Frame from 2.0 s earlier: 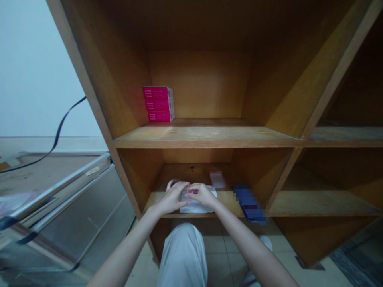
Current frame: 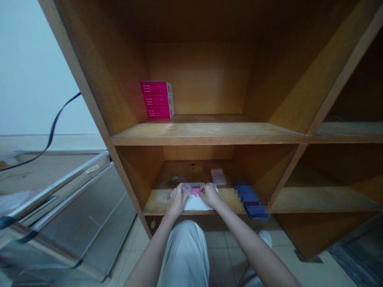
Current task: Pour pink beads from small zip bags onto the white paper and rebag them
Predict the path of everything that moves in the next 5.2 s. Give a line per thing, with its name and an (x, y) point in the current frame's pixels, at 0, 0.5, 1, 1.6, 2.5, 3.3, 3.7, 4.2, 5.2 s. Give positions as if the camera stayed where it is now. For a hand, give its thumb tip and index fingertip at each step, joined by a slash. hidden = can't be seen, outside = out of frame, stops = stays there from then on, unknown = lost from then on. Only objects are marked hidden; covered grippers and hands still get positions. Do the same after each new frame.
left hand: (187, 194)/(184, 184) (187, 194)/(183, 185) (187, 193)/(183, 185) (187, 193)/(183, 185) (186, 193)/(183, 185) (186, 193)/(183, 184) (189, 195)/(178, 180) (190, 196)/(179, 180) (189, 195)/(184, 184)
right hand: (201, 191)/(199, 193) (202, 189)/(200, 192) (187, 181)/(187, 182) (201, 186)/(198, 187) (199, 188)/(197, 190) (187, 184)/(186, 185) (188, 181)/(187, 181) (189, 182)/(186, 180) (195, 182)/(190, 180)

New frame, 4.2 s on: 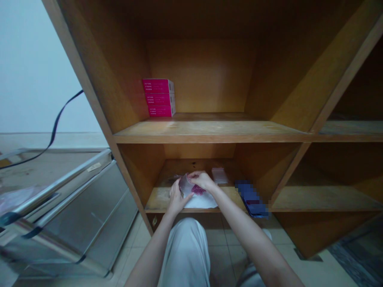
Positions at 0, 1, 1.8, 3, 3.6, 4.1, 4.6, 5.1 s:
left hand: (191, 194)/(180, 178) (190, 193)/(185, 182) stops
right hand: (190, 180)/(187, 178) (197, 180)/(192, 178) (208, 187)/(205, 190) (207, 191)/(205, 192) (191, 183)/(190, 185) (207, 183)/(204, 181) (208, 189)/(205, 190) (194, 181)/(193, 182)

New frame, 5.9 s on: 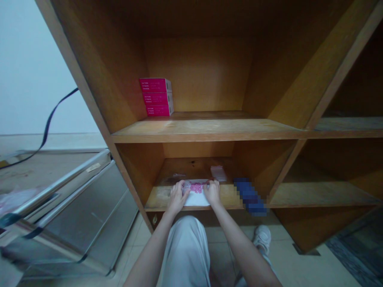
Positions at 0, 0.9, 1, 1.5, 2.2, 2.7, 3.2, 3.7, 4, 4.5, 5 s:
right hand: (207, 185)/(206, 184) (208, 184)/(206, 186) (207, 184)/(206, 186) (207, 184)/(206, 186) (198, 180)/(196, 181) (200, 178)/(197, 179) (208, 185)/(202, 181) (208, 185)/(203, 184) (208, 185)/(203, 184) (204, 181)/(202, 180) (191, 182)/(188, 184)

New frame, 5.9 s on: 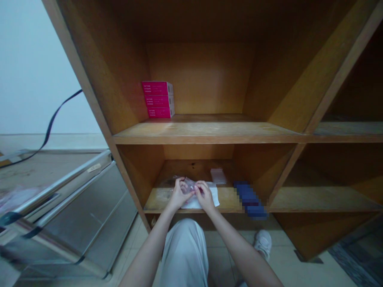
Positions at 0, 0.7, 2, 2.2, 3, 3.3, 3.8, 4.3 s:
small clear zip bag with pink beads: (188, 187) (189, 196) (190, 200) (190, 201) (190, 203) (190, 203) (190, 204) (191, 200)
left hand: (193, 191)/(186, 180) (185, 188)/(186, 189) (187, 192)/(187, 191) (187, 192)/(187, 192) (189, 193)/(188, 196) (189, 194)/(188, 197) (190, 196)/(189, 196) (188, 191)/(188, 192)
right hand: (197, 188)/(195, 189) (197, 187)/(194, 189) (194, 190)/(193, 191) (194, 191)/(192, 191) (192, 192)/(191, 193) (193, 193)/(191, 194) (192, 195)/(191, 195) (194, 189)/(194, 192)

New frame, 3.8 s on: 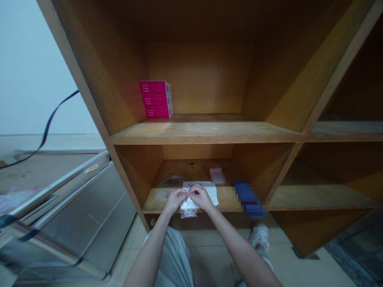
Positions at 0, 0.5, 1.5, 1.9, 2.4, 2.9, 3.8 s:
small clear zip bag with pink beads: (189, 204) (190, 200) (191, 196) (182, 183) (177, 181) (178, 183) (179, 185)
left hand: (189, 196)/(188, 196) (187, 191)/(187, 192) (185, 189)/(186, 188) (176, 181)/(177, 180) (175, 179)/(171, 174) unknown
right hand: (191, 194)/(191, 195) (193, 189)/(193, 191) (196, 185)/(196, 191) (198, 184)/(196, 187) (198, 184)/(196, 189) (198, 184)/(196, 189) (202, 179)/(200, 180)

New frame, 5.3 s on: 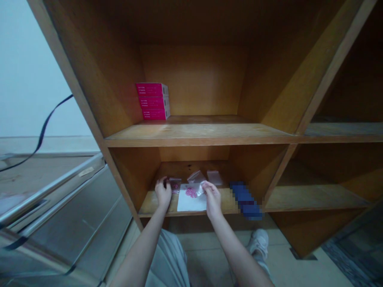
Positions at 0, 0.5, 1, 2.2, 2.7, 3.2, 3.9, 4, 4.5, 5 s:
empty clear zip bag: (197, 183) (190, 189) (190, 194) (188, 199) stops
left hand: (168, 182)/(168, 178) (185, 189)/(182, 185) (184, 193)/(186, 195) (188, 191)/(190, 196) (189, 192)/(191, 196) (190, 192)/(191, 195) (187, 192)/(188, 195) stops
right hand: (205, 185)/(205, 183) (189, 199)/(191, 200) (195, 196)/(194, 192) (192, 195)/(190, 196) (192, 194)/(189, 195) (191, 193)/(190, 195) (191, 193)/(189, 194) (192, 193)/(189, 194) (192, 193)/(190, 194) (193, 192)/(192, 193)

